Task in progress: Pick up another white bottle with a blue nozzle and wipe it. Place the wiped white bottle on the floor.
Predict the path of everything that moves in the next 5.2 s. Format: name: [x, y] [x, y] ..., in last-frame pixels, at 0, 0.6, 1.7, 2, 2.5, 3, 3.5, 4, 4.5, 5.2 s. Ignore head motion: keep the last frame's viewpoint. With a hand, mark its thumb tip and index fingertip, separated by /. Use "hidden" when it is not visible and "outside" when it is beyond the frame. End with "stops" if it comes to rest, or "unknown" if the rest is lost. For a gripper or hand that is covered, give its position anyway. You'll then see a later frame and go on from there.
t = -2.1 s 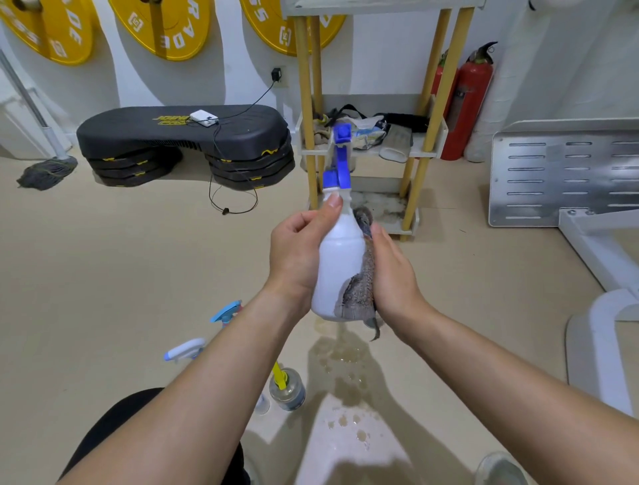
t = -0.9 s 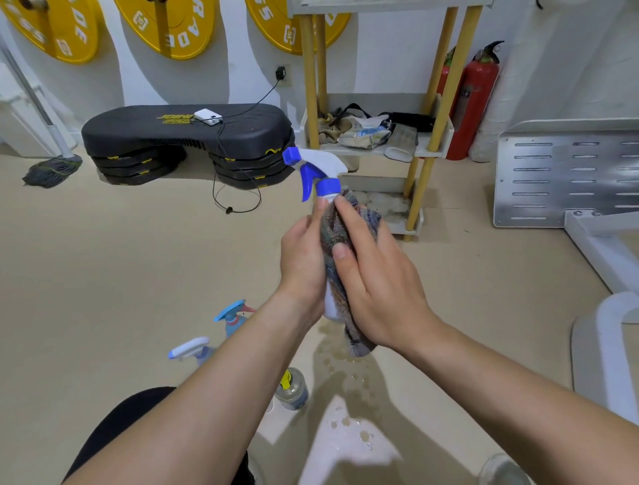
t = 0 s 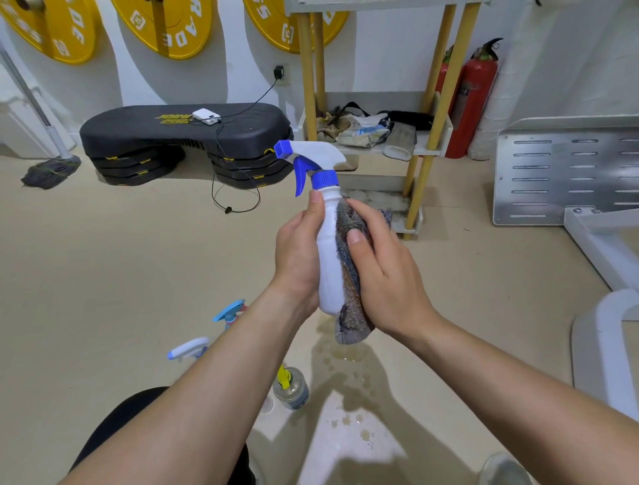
white spray bottle with blue nozzle: [329, 246] [337, 204] [335, 256] [325, 244] [336, 264] [275, 312] [252, 308] [259, 332] [261, 339] [265, 334]
gray towel: [350, 272] [346, 271] [353, 281] [356, 312] [369, 319] [337, 335] [293, 314] [286, 333] [289, 335] [368, 325]
left hand: [317, 190]/[341, 216] [330, 204]/[346, 231] [326, 187]/[336, 228] [295, 183]/[311, 209] [325, 215]/[323, 202] [299, 259]/[283, 253] [254, 282]/[244, 278] [263, 318]/[256, 313] [261, 330]/[251, 327] [340, 313]/[335, 310]
right hand: [354, 233]/[344, 203] [345, 244]/[350, 204] [364, 235]/[345, 228] [367, 261]/[345, 278] [359, 251]/[326, 276] [322, 312]/[324, 305] [287, 299]/[277, 280] [282, 321]/[276, 308] [285, 327]/[280, 311] [373, 315]/[365, 300]

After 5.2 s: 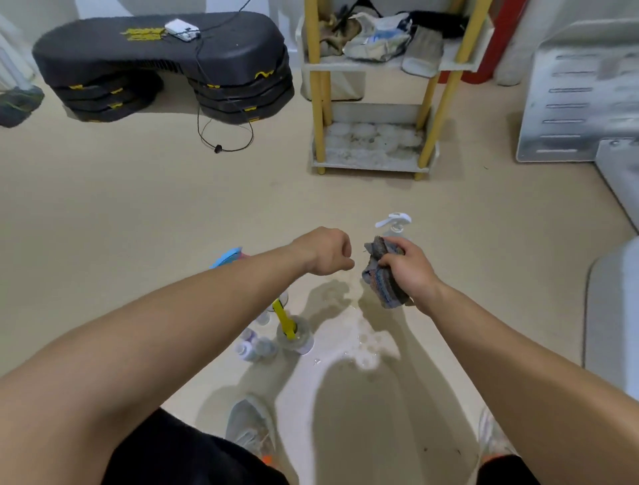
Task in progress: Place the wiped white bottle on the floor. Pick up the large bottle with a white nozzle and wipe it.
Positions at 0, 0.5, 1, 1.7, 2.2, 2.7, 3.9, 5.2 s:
gray towel: [382, 274] [432, 265] [428, 257] [431, 189] [483, 150] [457, 117] [454, 171] [491, 144]
large white spray bottle with teal label: [394, 228] [394, 228] [396, 241] [432, 248] [414, 265] [430, 211] [418, 224] [415, 220]
left hand: [351, 261]/[344, 258] [389, 248]/[369, 229] [401, 240]/[397, 232] [446, 226]/[434, 209] [447, 214]/[432, 201] [430, 167]/[437, 148] [426, 180]/[421, 177] [425, 180]/[424, 155]
right hand: [389, 263]/[379, 246] [448, 253]/[435, 250] [442, 245]/[430, 241] [434, 173]/[429, 158] [511, 48]/[482, 104] [470, 89]/[446, 65] [417, 137]/[416, 124] [501, 98]/[466, 100]

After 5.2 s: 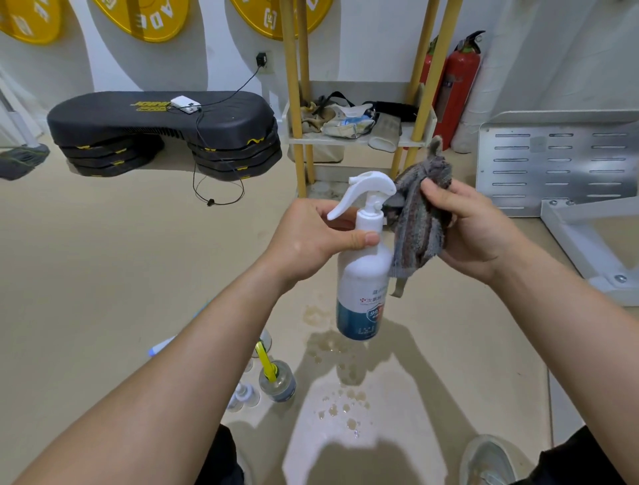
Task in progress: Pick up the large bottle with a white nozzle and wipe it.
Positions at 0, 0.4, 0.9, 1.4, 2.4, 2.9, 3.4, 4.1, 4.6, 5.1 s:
gray towel: [417, 215] [378, 228] [366, 211] [381, 244] [368, 235] [384, 240] [372, 241] [364, 229] [369, 195] [349, 215]
large white spray bottle with teal label: [363, 270] [354, 251] [347, 257] [353, 243] [338, 231] [359, 244] [338, 228] [341, 197] [357, 232] [337, 225]
left hand: [372, 240]/[371, 222] [351, 202]/[352, 197] [350, 199]/[356, 195] [334, 188]/[349, 194] [320, 180]/[335, 185] [342, 183]/[373, 192] [314, 164]/[335, 170] [317, 152]/[328, 158] [345, 185]/[362, 190] [329, 185]/[343, 194]
right hand: [418, 186]/[400, 183] [377, 209]/[362, 212] [356, 221]/[360, 191] [383, 211]/[362, 218] [357, 236]/[363, 215] [381, 192]/[359, 201] [366, 217]/[356, 202] [352, 232]/[369, 199] [372, 173]/[352, 170] [343, 230]/[354, 183]

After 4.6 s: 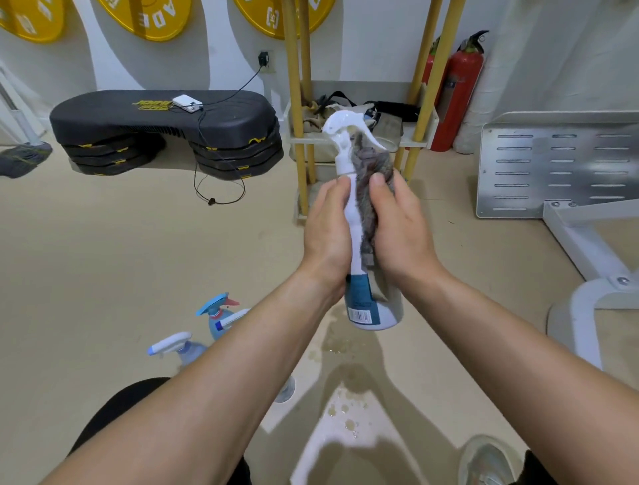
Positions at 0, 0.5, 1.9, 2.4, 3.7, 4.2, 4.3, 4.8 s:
gray towel: [368, 195] [347, 215] [370, 223] [377, 281] [365, 271] [386, 250] [379, 245] [369, 235]
large white spray bottle with teal label: [355, 232] [335, 225] [354, 237] [343, 232] [334, 231] [365, 253] [361, 258] [357, 268]
left hand: [344, 185]/[361, 190] [328, 184]/[342, 194] [360, 163]/[359, 193] [328, 160]/[348, 188] [315, 162]/[339, 183] [367, 191]/[373, 193] [362, 194]/[374, 207] [361, 203]/[371, 209]
right hand: [371, 174]/[351, 169] [341, 230]/[353, 183] [374, 185]/[347, 188] [364, 238]/[350, 254] [369, 234]/[344, 241] [382, 200]/[358, 216] [383, 202]/[359, 218] [371, 215]/[354, 218]

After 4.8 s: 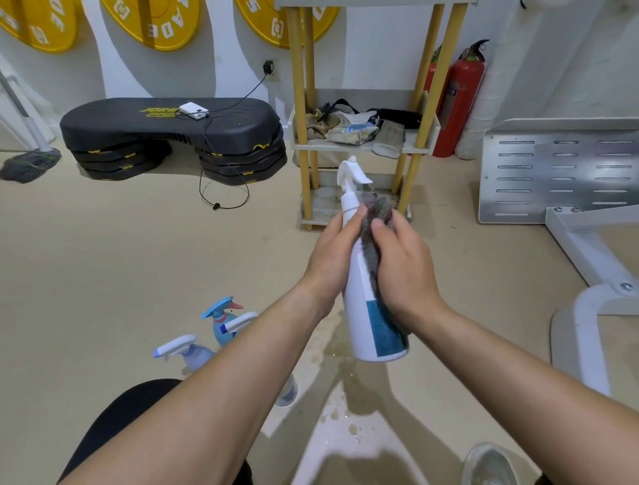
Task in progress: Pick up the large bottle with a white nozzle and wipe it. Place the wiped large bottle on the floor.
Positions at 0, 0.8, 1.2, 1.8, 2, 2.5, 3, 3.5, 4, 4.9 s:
gray towel: [372, 240] [356, 248] [378, 218] [366, 256] [378, 286] [357, 231] [353, 265] [326, 337] [316, 324] [304, 331]
large white spray bottle with teal label: [360, 272] [329, 243] [354, 247] [329, 232] [340, 237] [334, 230] [321, 228] [287, 269] [303, 297] [283, 325]
left hand: [365, 209]/[374, 214] [334, 188]/[334, 208] [335, 199]/[379, 216] [316, 172]/[338, 194] [323, 165]/[346, 193] [347, 188]/[351, 207] [313, 193]/[316, 205] [276, 242]/[273, 245] [307, 294]/[290, 285] [267, 319]/[268, 304]
right hand: [374, 220]/[358, 223] [348, 262]/[355, 228] [378, 219]/[364, 217] [362, 264]/[349, 236] [378, 247]/[353, 252] [362, 232]/[359, 203] [358, 224]/[329, 239] [333, 296]/[323, 312] [323, 308]/[310, 309] [308, 312]/[302, 321]

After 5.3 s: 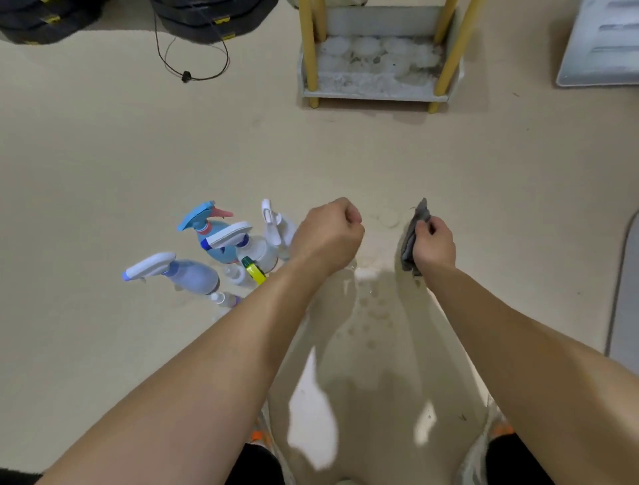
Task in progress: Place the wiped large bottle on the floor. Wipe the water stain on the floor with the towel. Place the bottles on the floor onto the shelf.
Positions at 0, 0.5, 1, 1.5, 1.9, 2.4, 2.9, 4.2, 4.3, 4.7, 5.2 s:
gray towel: [413, 238] [376, 195] [368, 281] [378, 235] [386, 341] [354, 332] [263, 388] hidden hidden hidden hidden
large white spray bottle with teal label: [283, 230] [283, 230] [283, 230] [283, 230] [283, 230] [283, 230] [283, 230] [287, 238] [285, 240] [285, 248] [217, 277]
clear spray bottle with yellow nozzle: [257, 272] [257, 272] [257, 272] [257, 272] [257, 272] [257, 272] [257, 272] [316, 294] [312, 295] [306, 301] [277, 282]
left hand: [349, 219]/[358, 220] [352, 239]/[362, 232] [343, 263]/[352, 257] [338, 287]/[345, 283] [347, 302]/[351, 303] [325, 288]/[374, 313] [242, 359]/[252, 361] [259, 231]/[281, 209] [258, 224]/[276, 217] [265, 218]/[262, 216] [182, 248]/[180, 243]
right hand: [423, 223]/[415, 231] [364, 200]/[365, 183] [345, 310]/[333, 303] [375, 249]/[366, 230] [377, 361]/[370, 330] [348, 315]/[350, 330] [314, 325]/[310, 322] [312, 282]/[310, 292] [307, 281]/[310, 289] [310, 290]/[310, 291] [264, 254]/[248, 255]

